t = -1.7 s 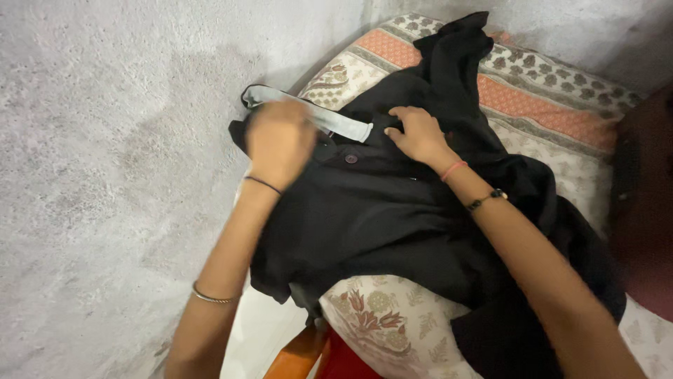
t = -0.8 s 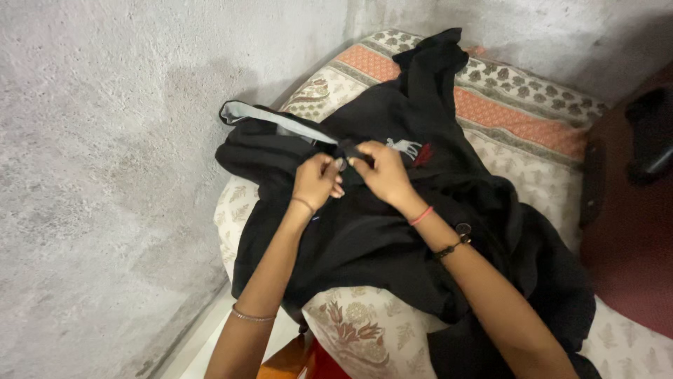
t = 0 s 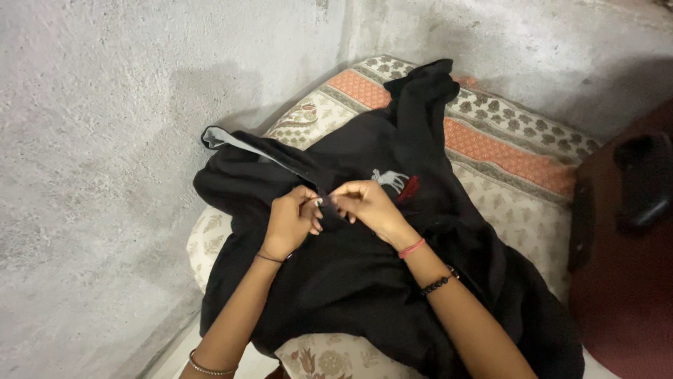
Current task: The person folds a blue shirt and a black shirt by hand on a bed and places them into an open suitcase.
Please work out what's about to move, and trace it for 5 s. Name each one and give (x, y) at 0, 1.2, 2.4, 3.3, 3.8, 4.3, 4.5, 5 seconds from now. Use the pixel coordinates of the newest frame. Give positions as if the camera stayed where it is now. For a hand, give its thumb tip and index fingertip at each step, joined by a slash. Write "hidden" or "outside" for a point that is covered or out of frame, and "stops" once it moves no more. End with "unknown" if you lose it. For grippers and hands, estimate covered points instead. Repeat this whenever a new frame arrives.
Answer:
black buttoned hooded shirt: (370, 253) (369, 247) (369, 245) (369, 243) (369, 232) (388, 241) (395, 244) (385, 241)
left hand: (316, 201)/(320, 204) (316, 196)/(313, 201) (312, 204)/(312, 191) (319, 196)/(297, 180) (315, 190)/(297, 174) (378, 336)/(387, 293) (399, 337)/(429, 299) (407, 369)/(425, 338)
right hand: (336, 199)/(332, 203) (330, 198)/(327, 193) (337, 193)/(329, 189) (334, 193)/(331, 186) (365, 255)/(357, 224) (456, 331)/(447, 299) (491, 353)/(506, 307) outside/(521, 351)

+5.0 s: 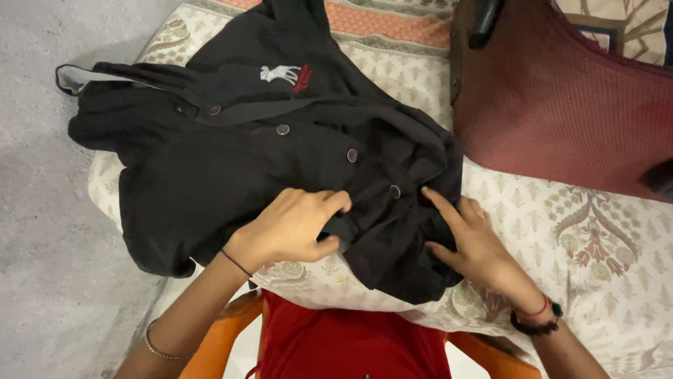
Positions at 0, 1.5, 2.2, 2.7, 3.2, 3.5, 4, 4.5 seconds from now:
black buttoned hooded shirt: (282, 139) (297, 142) (299, 159) (299, 158) (297, 156) (299, 161) stops
left hand: (332, 239)/(341, 208) (293, 134)/(284, 143) (287, 142)/(289, 147) (287, 141)/(279, 151) (281, 140)/(286, 152) (282, 143)/(288, 149) (293, 152)/(289, 153) (280, 143)/(289, 157)
right hand: (433, 247)/(426, 191) (298, 106)/(295, 102) (298, 136)/(292, 130) (292, 133)/(288, 137) (296, 130)/(291, 134) (297, 140)/(294, 139) (297, 140)/(295, 135) (292, 147)/(296, 144)

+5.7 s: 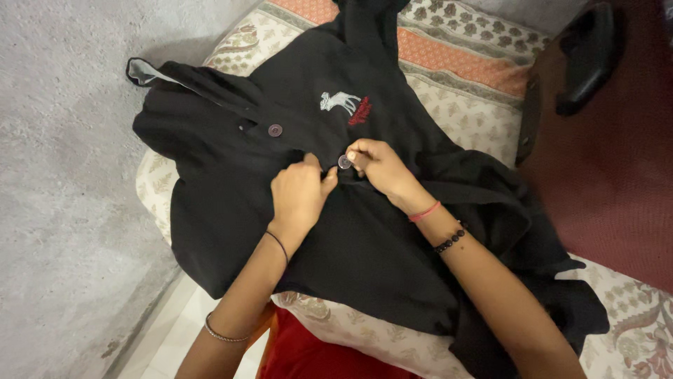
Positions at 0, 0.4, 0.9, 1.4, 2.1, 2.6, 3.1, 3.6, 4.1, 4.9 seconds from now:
black buttoned hooded shirt: (344, 183) (342, 188) (339, 174) stops
left hand: (334, 170)/(314, 171) (332, 171)/(335, 153) (387, 196)/(382, 192) (411, 207)/(398, 198) (407, 198)/(397, 198) (401, 190)/(401, 195) (400, 191)/(402, 197) (395, 192)/(398, 197) (404, 203)/(402, 203) (403, 193)/(395, 207)
right hand: (347, 154)/(345, 162) (341, 162)/(346, 160) (421, 185)/(419, 175) (416, 195)/(415, 184) (418, 196)/(417, 184) (419, 194)/(418, 181) (418, 192)/(417, 183) (413, 198)/(416, 190) (412, 193)/(419, 189) (420, 181)/(420, 184)

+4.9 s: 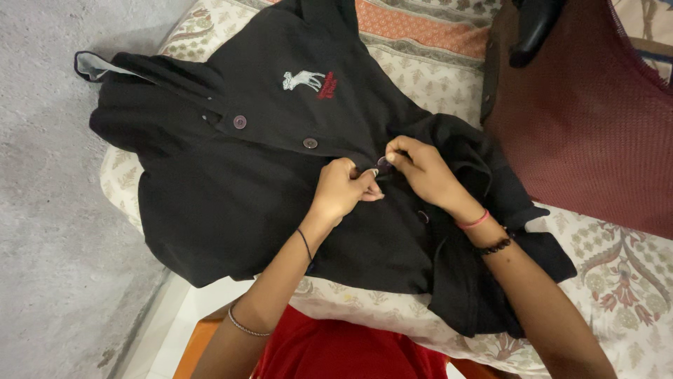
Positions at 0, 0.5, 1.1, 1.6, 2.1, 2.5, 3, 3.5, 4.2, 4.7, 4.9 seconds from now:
left hand: (374, 171)/(368, 186) (380, 176)/(356, 185) (372, 172)/(386, 149) (452, 201)/(483, 179) (507, 179)/(495, 168) (492, 203)/(496, 184) (440, 189)/(440, 182) (463, 277)/(474, 234) (461, 319)/(472, 299) (439, 216)/(449, 204) (435, 216)/(440, 203)
right hand: (388, 156)/(389, 159) (392, 152)/(392, 159) (452, 185)/(455, 166) (516, 222)/(532, 209) (518, 208)/(546, 194) (571, 223)/(595, 220) (509, 276)/(512, 250) (549, 215)/(552, 198) (635, 299)/(625, 278) (625, 227)/(630, 219) (574, 237)/(601, 219)

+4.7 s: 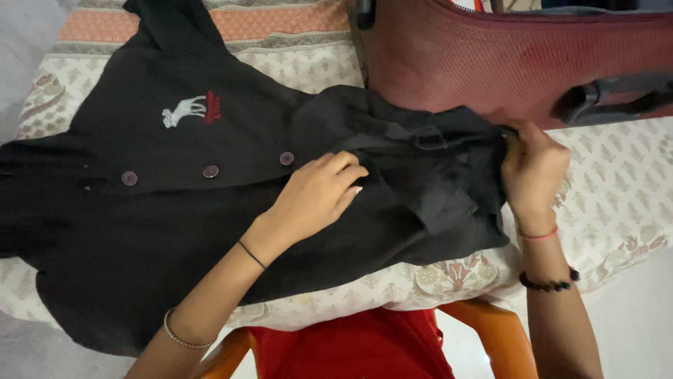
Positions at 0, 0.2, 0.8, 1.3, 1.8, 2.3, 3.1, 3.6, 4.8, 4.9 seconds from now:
left hand: (356, 191)/(360, 177) (357, 192)/(356, 178) (360, 184)/(358, 193) (351, 182)/(355, 184) (346, 180)/(352, 181) (343, 178)/(349, 178) (340, 171)/(352, 183) (348, 179)/(353, 181) (430, 193)/(427, 169) (442, 186)/(433, 168)
right hand: (510, 136)/(511, 128) (476, 161)/(489, 138) (367, 152)/(360, 143) (373, 167)/(363, 162) (369, 168)/(356, 160) (363, 173)/(359, 171) (354, 180)/(354, 171) (360, 162)/(357, 157) (438, 138)/(438, 127) (442, 139)/(437, 127)

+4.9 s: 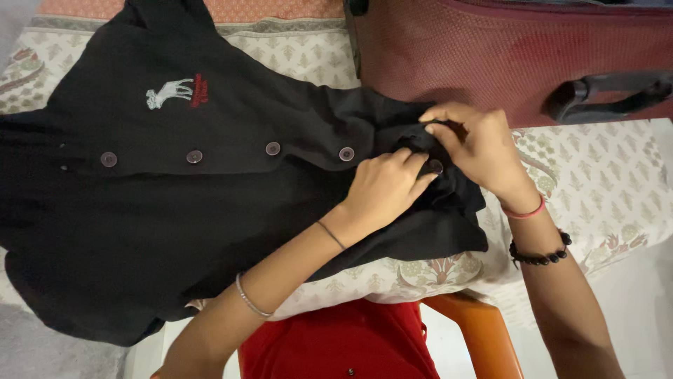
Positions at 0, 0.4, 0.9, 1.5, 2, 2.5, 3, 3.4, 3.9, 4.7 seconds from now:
left hand: (432, 179)/(423, 161) (438, 181)/(422, 171) (433, 178)/(422, 173) (401, 173)/(405, 175) (399, 168)/(400, 172) (401, 169)/(402, 169) (401, 164)/(396, 169) (400, 168)/(396, 173) (409, 175)/(397, 190) (379, 198)/(377, 181)
right hand: (433, 131)/(429, 118) (431, 150)/(419, 139) (434, 156)/(423, 144) (431, 163)/(420, 148) (426, 162)/(417, 156) (419, 168)/(417, 162) (416, 172)/(419, 168) (420, 163)/(418, 160) (421, 160)/(420, 154) (432, 164)/(436, 144)

